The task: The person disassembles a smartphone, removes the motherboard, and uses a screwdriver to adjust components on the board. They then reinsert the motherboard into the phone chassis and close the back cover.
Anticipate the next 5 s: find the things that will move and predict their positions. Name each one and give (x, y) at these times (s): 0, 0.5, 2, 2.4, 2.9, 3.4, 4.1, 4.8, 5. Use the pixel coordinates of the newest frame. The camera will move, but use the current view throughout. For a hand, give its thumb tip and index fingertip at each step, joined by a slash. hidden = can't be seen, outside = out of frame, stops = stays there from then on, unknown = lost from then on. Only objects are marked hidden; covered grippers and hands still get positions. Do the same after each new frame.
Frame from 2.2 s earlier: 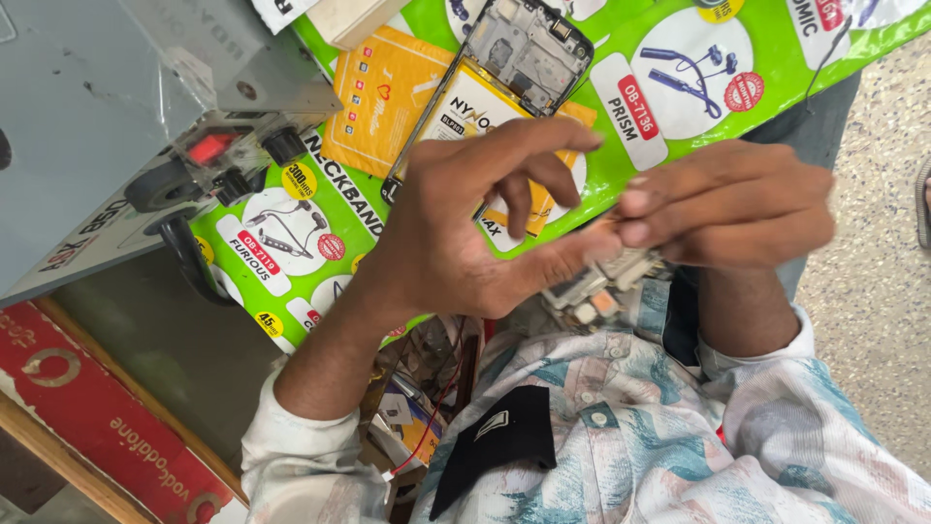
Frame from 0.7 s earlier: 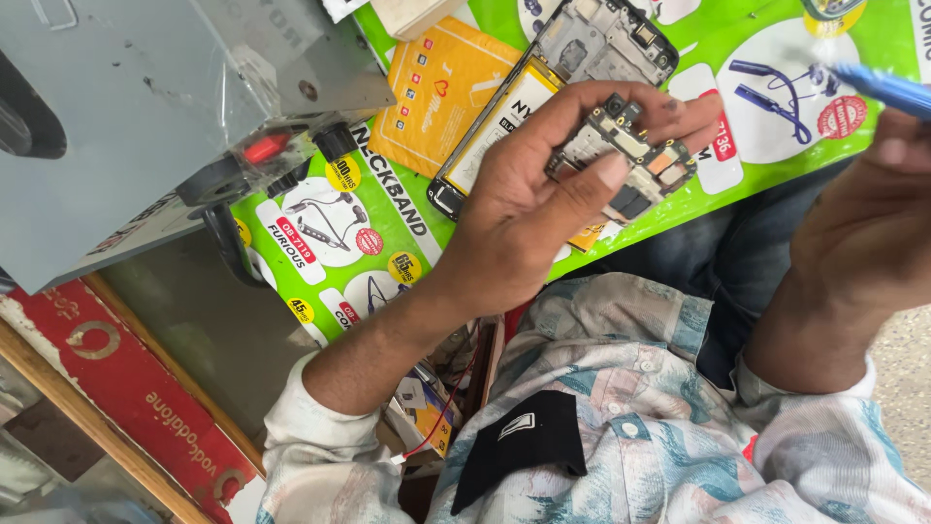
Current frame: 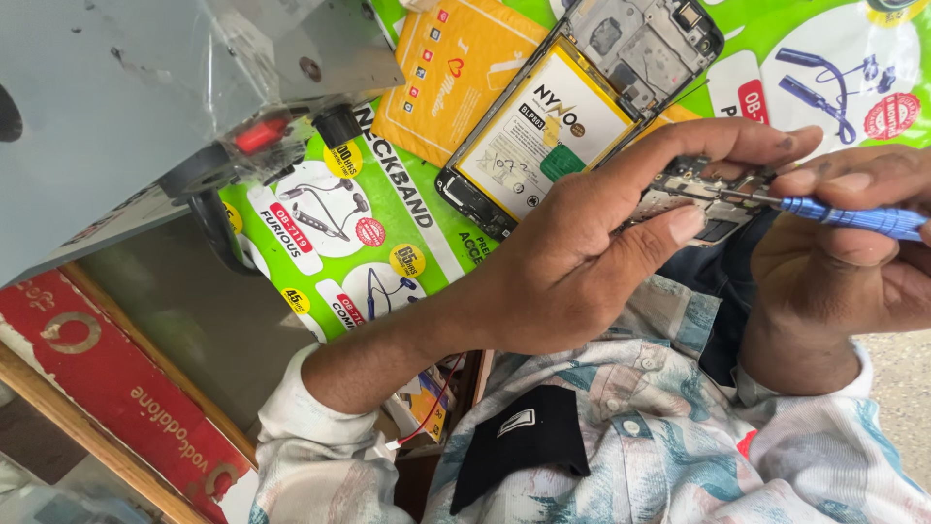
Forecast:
smartphone motherboard: (706, 199) (704, 204) (708, 228) (707, 228) (707, 231) (704, 206) (692, 182) (726, 241) (677, 211)
blue precision screwdriver: (844, 215) (834, 214) (848, 253) (845, 250) (844, 249) (867, 226) (816, 241) (894, 243) (894, 201)
left hand: (693, 222)/(718, 172) (690, 228)/(728, 165) (674, 244)/(722, 206) (678, 246)/(714, 201) (674, 250)/(715, 205) (678, 225)/(719, 171) (667, 208)/(724, 135) (691, 235)/(717, 191) (701, 206)/(691, 171)
right hand: (842, 251)/(911, 212) (839, 246)/(905, 206) (853, 289)/(807, 211) (837, 282)/(797, 209) (841, 286)/(797, 213) (842, 265)/(838, 209) (780, 229)/(875, 230) outside/(880, 222) (894, 223)/(858, 202)

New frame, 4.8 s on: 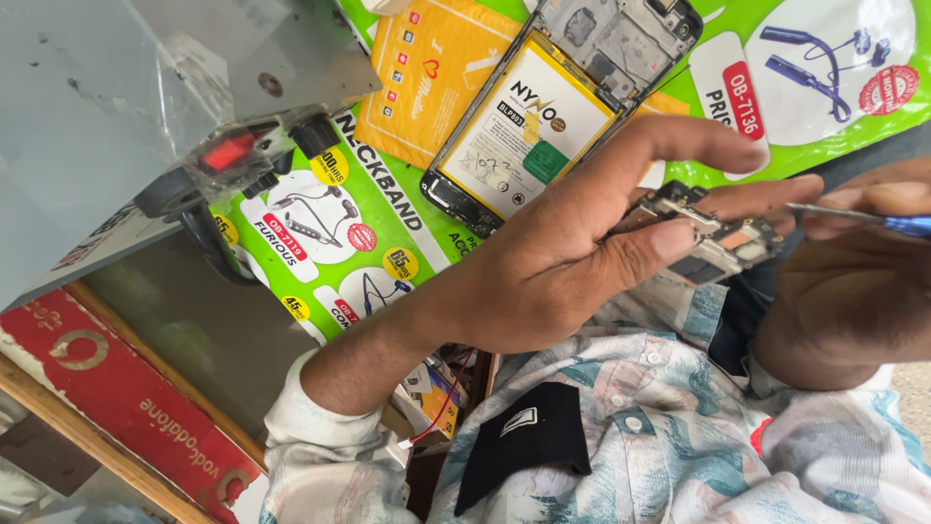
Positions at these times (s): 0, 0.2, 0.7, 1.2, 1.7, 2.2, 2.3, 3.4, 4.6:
smartphone motherboard: (708, 233) (660, 204) (667, 154) (673, 142) (730, 151) (729, 147) stops
blue precision screwdriver: (899, 223) (900, 178) (894, 190) (890, 196) (922, 201) (907, 196) (889, 209) (845, 237) (856, 231)
left hand: (672, 228)/(699, 181) (684, 197)/(674, 161) (672, 194)/(719, 113) (662, 216)/(689, 75) (699, 230)/(713, 123) (704, 233)/(718, 145) (704, 230)/(717, 144) (706, 226)/(711, 135) (706, 228)/(711, 137)
right hand: outside/(885, 201) (900, 202)/(863, 181) (831, 144)/(897, 162) (822, 149)/(876, 161) (852, 164)/(904, 161) (852, 159)/(896, 153) (831, 162)/(884, 159) (778, 174)/(793, 190) (791, 170)/(811, 189)

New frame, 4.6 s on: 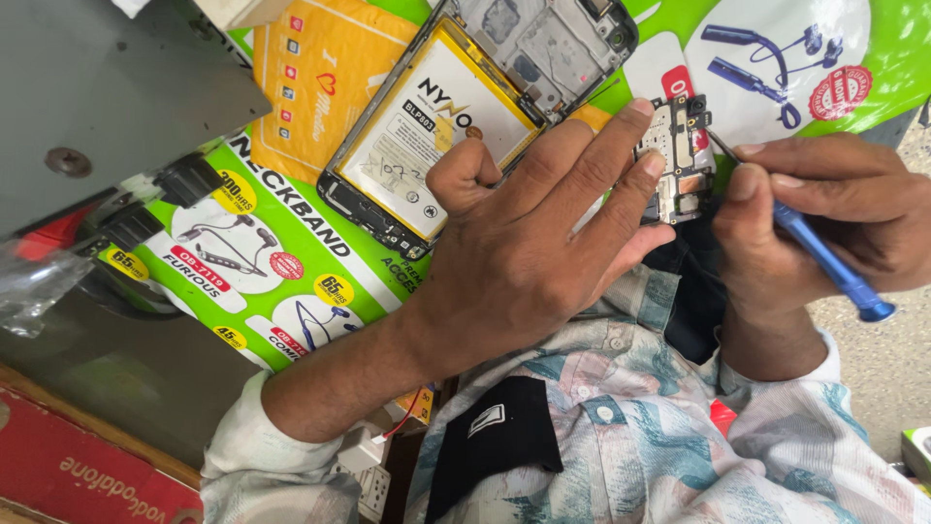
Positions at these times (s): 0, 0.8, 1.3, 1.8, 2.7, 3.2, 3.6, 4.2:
blue precision screwdriver: (804, 233) (806, 228) (800, 227) (847, 230) (803, 232) (803, 229) (851, 225) (870, 204)
left hand: (649, 247)/(649, 155) (651, 245)/(645, 157) (647, 246)/(644, 158) (657, 248)/(643, 166) (648, 250)/(642, 160) (650, 248)/(644, 162) (658, 248)/(646, 168) (642, 248)/(656, 181)
right hand: (740, 168)/(761, 186) (746, 161)/(762, 172) (746, 161)/(785, 172) (775, 162)/(807, 176) (748, 159)/(779, 176) (752, 151)/(807, 175) (791, 154)/(827, 168) (811, 153)/(827, 160)

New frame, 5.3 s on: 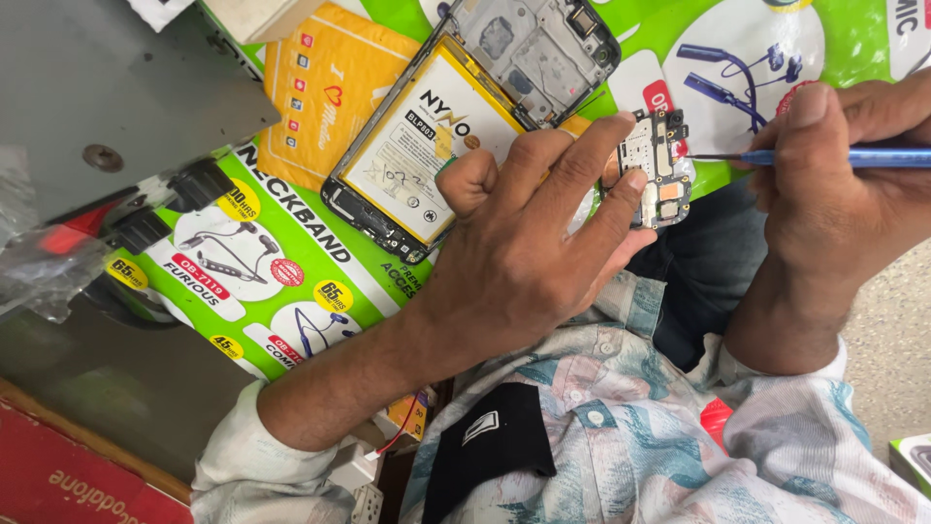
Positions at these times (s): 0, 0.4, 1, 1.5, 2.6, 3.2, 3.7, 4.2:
blue precision screwdriver: (858, 157) (848, 161) (846, 160) (848, 176) (833, 204) (826, 202) (826, 193) (766, 268)
left hand: (645, 249)/(636, 176) (639, 252)/(633, 172) (631, 244)/(618, 153) (642, 249)/(623, 172) (633, 248)/(628, 157) (633, 250)/(625, 161) (630, 248)/(624, 163) (627, 243)/(634, 168)
right hand: (813, 92)/(809, 140) (798, 105)/(800, 145) (795, 126)/(795, 150) (821, 92)/(817, 136) (812, 117)/(826, 138) (801, 108)/(813, 138) (801, 110)/(812, 141) (743, 167)/(732, 196)

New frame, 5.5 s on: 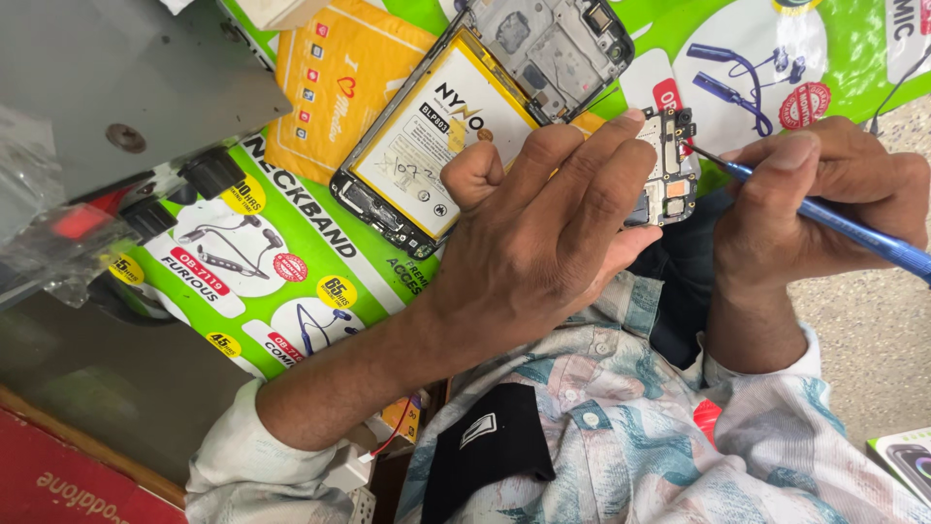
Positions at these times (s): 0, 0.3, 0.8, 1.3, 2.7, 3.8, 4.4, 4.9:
smartphone motherboard: (665, 166) (663, 167) (664, 167) (665, 167) (669, 169) (663, 170) (663, 171) (666, 187)
blue precision screwdriver: (826, 217) (815, 224) (811, 229) (803, 230) (809, 232) (802, 231) (806, 222) (783, 214)
left hand: (636, 243)/(632, 155) (635, 242)/(631, 154) (636, 243)/(632, 157) (639, 243)/(645, 155) (626, 227)/(646, 160) (629, 238)/(649, 151) (630, 246)/(647, 158) (627, 251)/(659, 154)
right hand: (798, 139)/(819, 166) (788, 143)/(812, 169) (799, 150)/(819, 177) (790, 148)/(808, 179) (792, 144)/(807, 177) (781, 147)/(799, 177) (781, 144)/(798, 176) (749, 136)/(760, 175)

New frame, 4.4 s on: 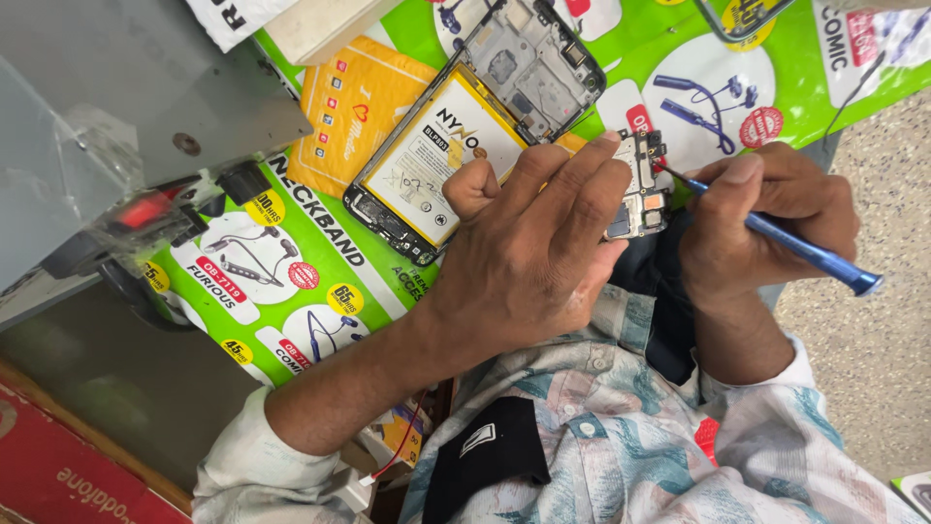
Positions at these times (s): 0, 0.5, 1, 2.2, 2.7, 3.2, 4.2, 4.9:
smartphone motherboard: (637, 183) (638, 195) (640, 205) (650, 200) (647, 195) stops
blue precision screwdriver: (774, 231) (753, 224) (742, 211) (826, 193) (811, 183) (798, 179) (785, 184) (781, 189)
left hand: (614, 254)/(620, 170) (611, 257)/(627, 164) (614, 260)/(633, 168) (621, 255)/(639, 174) (613, 257)/(626, 204) (616, 255)/(624, 212) (616, 255)/(622, 208) (612, 258)/(631, 214)
right hand: (746, 162)/(765, 191) (716, 155)/(730, 190) (712, 144)/(714, 182) (781, 119)/(764, 172) (784, 123)/(764, 177) (758, 118)/(749, 172) stops

